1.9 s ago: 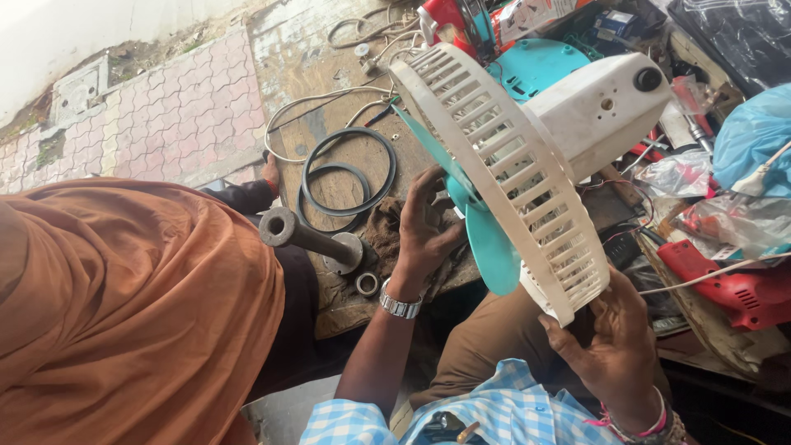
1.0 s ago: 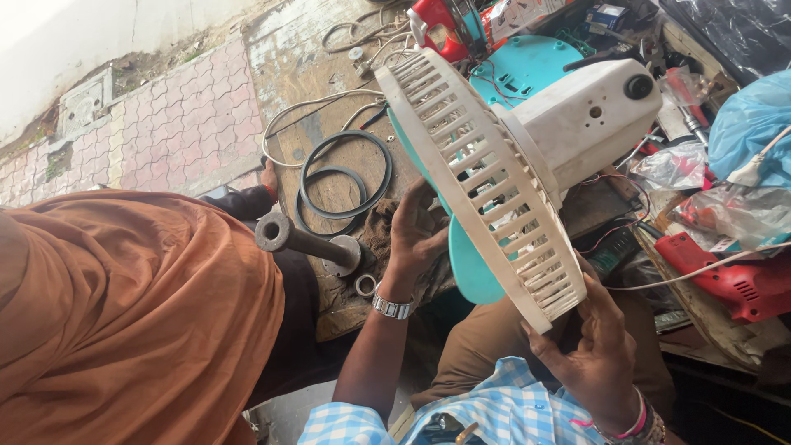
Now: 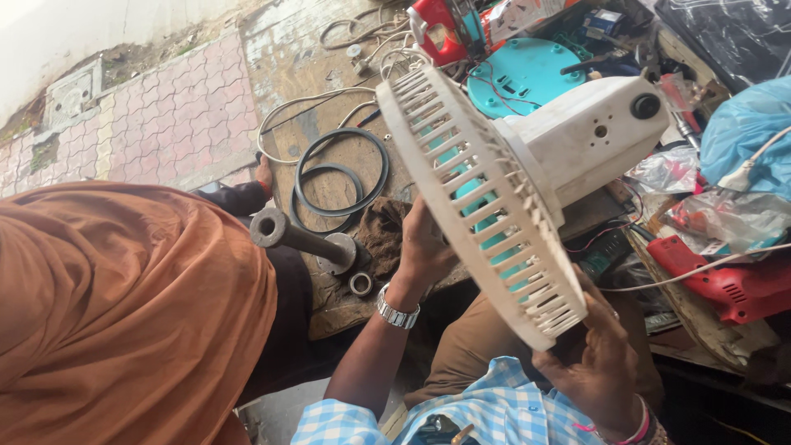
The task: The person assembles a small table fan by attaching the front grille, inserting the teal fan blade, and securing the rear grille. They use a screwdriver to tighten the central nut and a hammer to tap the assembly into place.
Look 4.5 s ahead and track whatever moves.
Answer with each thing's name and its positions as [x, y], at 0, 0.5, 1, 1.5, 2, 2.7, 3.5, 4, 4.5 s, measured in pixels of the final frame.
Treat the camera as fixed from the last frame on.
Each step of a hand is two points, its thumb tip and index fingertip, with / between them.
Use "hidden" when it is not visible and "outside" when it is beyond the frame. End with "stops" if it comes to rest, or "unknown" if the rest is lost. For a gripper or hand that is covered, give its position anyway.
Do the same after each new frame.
white table fan: [513, 185] [498, 187] [517, 111] [502, 106] [500, 102] [508, 83] [481, 115] [476, 119] [472, 112]
teal fan blade: [470, 200] [462, 206] [450, 136] [457, 121] [453, 120] [462, 111] [442, 136] [442, 135] [430, 120]
red and yellow screwdriver: hidden hidden hidden hidden hidden [586, 122] outside [490, 12] [495, 25]
left hand: [484, 241]/[456, 181] [468, 235]/[447, 198] [453, 159]/[427, 128] [453, 157]/[428, 131] [434, 165]/[412, 125] [459, 161]/[423, 114] [463, 165]/[430, 131] [461, 161]/[431, 127] [379, 87]/[331, 29]
right hand: [531, 347]/[588, 297] [541, 339]/[587, 273] [532, 245]/[565, 158] [624, 146]/[628, 135] [547, 138]/[557, 127] [583, 133]/[596, 127] [561, 106]/[577, 83] [487, 35]/[504, 16] outside

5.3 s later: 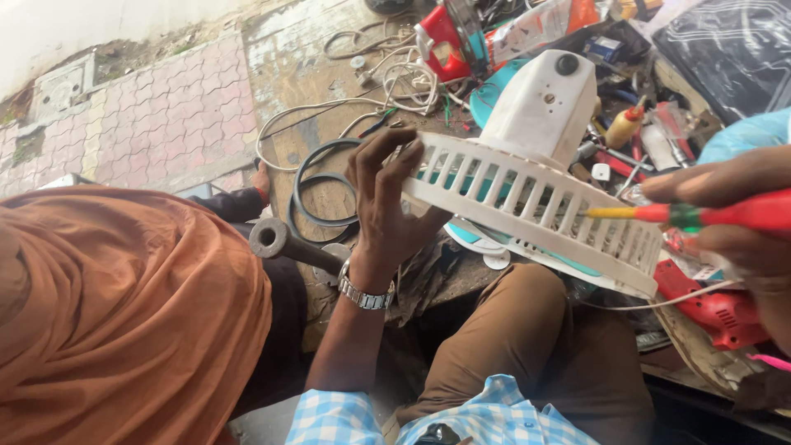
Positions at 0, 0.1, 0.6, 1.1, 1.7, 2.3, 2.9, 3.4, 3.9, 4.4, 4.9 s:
white table fan: [531, 179] [533, 186] [545, 205] [544, 208] [542, 206] [574, 205] [552, 209] [544, 207] [540, 207] [541, 201] [544, 197]
teal fan blade: [494, 198] [502, 202] [512, 230] [512, 228] [509, 225] [528, 212] [511, 227] [504, 228] [498, 225] [496, 218] [492, 216]
red and yellow screwdriver: [674, 215] [663, 229] [650, 290] [648, 276] outside [770, 248] [631, 252] [636, 246] [628, 249] [627, 253] [614, 259]
left hand: [458, 188]/[419, 144] [457, 189]/[422, 152] [464, 199]/[432, 171] [464, 195]/[436, 168] [466, 196]/[436, 166] [480, 192]/[455, 158] [466, 198]/[432, 170] [461, 201]/[429, 173] stops
right hand: [701, 219]/[692, 197] [693, 237]/[690, 216] [679, 312]/[655, 275] [681, 300]/[671, 257] [654, 254]/[649, 209] [621, 196]/[619, 162] [645, 276]/[670, 237] [617, 295]/[606, 246] [602, 314]/[592, 252] [596, 323]/[576, 255] [591, 325]/[591, 252]

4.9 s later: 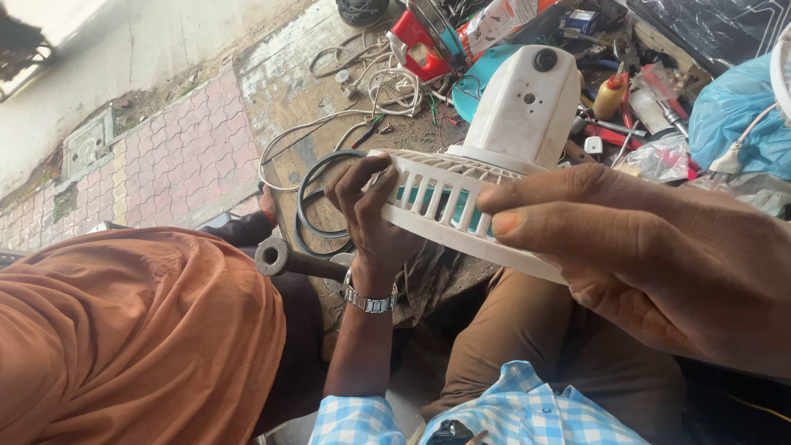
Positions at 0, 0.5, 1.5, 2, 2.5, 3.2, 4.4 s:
red and yellow screwdriver: [556, 229] [551, 236] [561, 250] [556, 249] [544, 235] [538, 237] [527, 245]
right hand: [545, 296]/[510, 226] [567, 308]/[493, 254] [571, 327]/[503, 258] [575, 324]/[505, 266] [579, 292]/[498, 278] [548, 299]/[486, 240] [538, 313]/[469, 263]

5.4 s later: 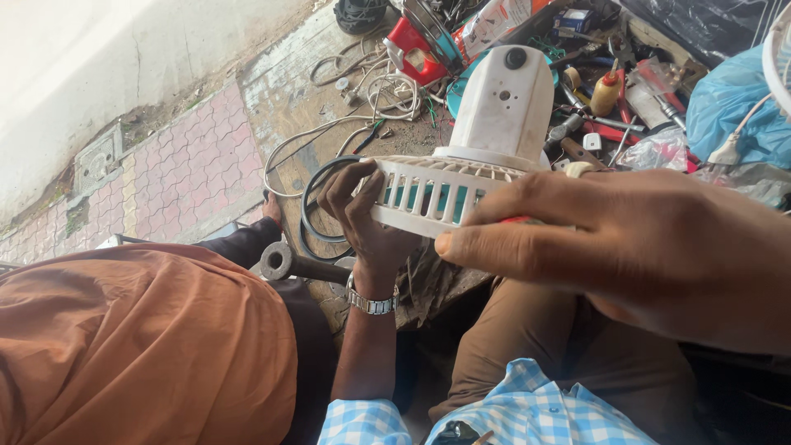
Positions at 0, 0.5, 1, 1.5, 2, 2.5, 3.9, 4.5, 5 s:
white table fan: [488, 173] [486, 136] [476, 168] [469, 156] [473, 149] [471, 143] [459, 121] [425, 165] [432, 158]
teal fan blade: [442, 201] [446, 195] [448, 190] [448, 178] [449, 174] [448, 170] [427, 152] [386, 193] [408, 189]
red and yellow screwdriver: [515, 221] [474, 162] [443, 116] [424, 103] [437, 83] [438, 70] hidden [570, 137] [576, 117]
left hand: [420, 188]/[379, 175] [417, 178]/[355, 156] [485, 217]/[416, 194] [489, 195]/[438, 170] [489, 194]/[440, 166] [486, 188]/[440, 160] [463, 179]/[419, 144] [372, 198]/[373, 180] [360, 189]/[351, 169]
right hand: [541, 272]/[450, 242] [461, 216]/[399, 172] [461, 134]/[392, 92] [410, 124]/[365, 56] [431, 103]/[397, 54] [439, 95]/[448, 76] [602, 31]/[627, 8] [583, 171]/[584, 157] [542, 199]/[550, 169]

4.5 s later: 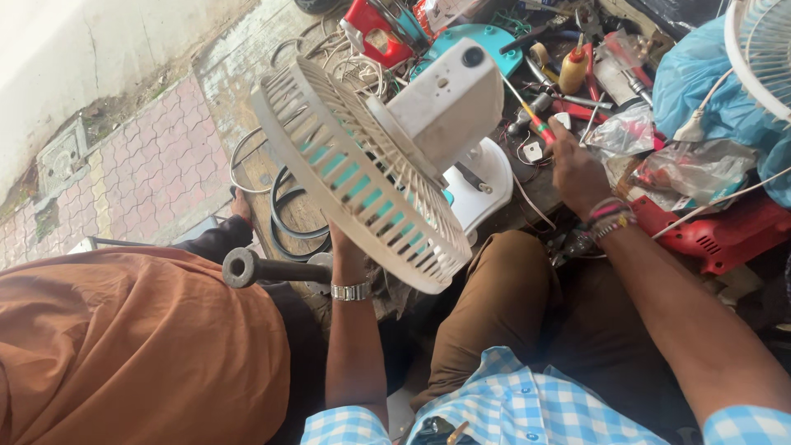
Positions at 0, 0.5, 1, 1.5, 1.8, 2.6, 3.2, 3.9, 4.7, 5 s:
white table fan: [395, 161] [398, 155] [397, 160] [407, 163] [403, 160] [419, 152] [405, 147] [418, 148] [402, 145] [401, 148]
teal fan blade: [358, 192] [376, 188] [376, 180] [384, 196] [376, 182] [389, 177] [384, 163] [388, 175] [376, 167] [380, 175]
red and yellow screwdriver: [538, 124] [545, 106] stops
amber-handled screwdriver: hidden hidden hidden hidden hidden [554, 153] [559, 160] [558, 169] [545, 178] [520, 152]
left hand: [344, 198]/[344, 179] [326, 192]/[317, 172] [377, 214]/[341, 175] [382, 218]/[360, 197] [379, 212]/[368, 196] [393, 197]/[375, 167] [402, 201]/[362, 158] [398, 190]/[377, 161] [376, 188]/[365, 159] [360, 179]/[361, 158]
right hand: [553, 157]/[553, 143] [511, 189]/[517, 159] [497, 189]/[507, 170] [506, 113]/[508, 108] [478, 115]/[493, 105] [571, 161]/[590, 156] [573, 168]/[588, 161] [565, 184]/[583, 168] [543, 182]/[559, 163] [513, 154]/[526, 134]

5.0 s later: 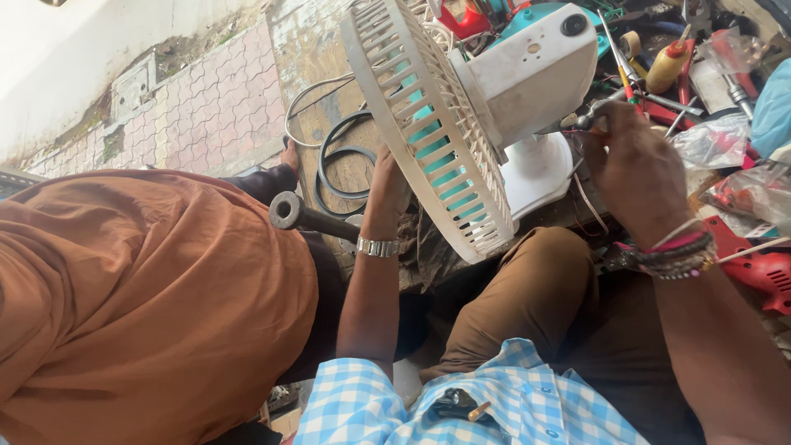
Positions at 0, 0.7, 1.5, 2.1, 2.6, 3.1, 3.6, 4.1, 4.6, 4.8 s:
white table fan: [460, 117] [462, 119] [463, 123] [463, 119] [462, 119] [462, 122] [466, 121] [464, 117] [475, 114] [479, 114]
teal fan blade: [433, 142] [438, 142] [439, 145] [439, 148] [436, 145] [436, 139] [437, 139] [431, 129] [436, 124] [441, 133]
amber-handled screwdriver: [591, 138] [586, 137] [582, 138] [585, 139] [581, 141] [579, 143] [584, 144] [581, 107] [578, 63] [578, 53]
left hand: [412, 142]/[417, 121] [426, 159]/[415, 118] [423, 157]/[415, 124] [443, 168]/[418, 115] [437, 170]/[426, 143] [455, 172]/[422, 127] [386, 136]/[409, 130] [417, 151]/[403, 120] [443, 141]/[420, 114] [457, 148]/[417, 109]
right hand: [582, 140]/[602, 120] [583, 145]/[595, 120] [577, 151]/[595, 124] [578, 152]/[594, 125] [573, 152]/[591, 124] [570, 156]/[586, 128] [578, 155]/[593, 129] [591, 145]/[606, 118] [552, 112]/[540, 16] [561, 101]/[548, 13]

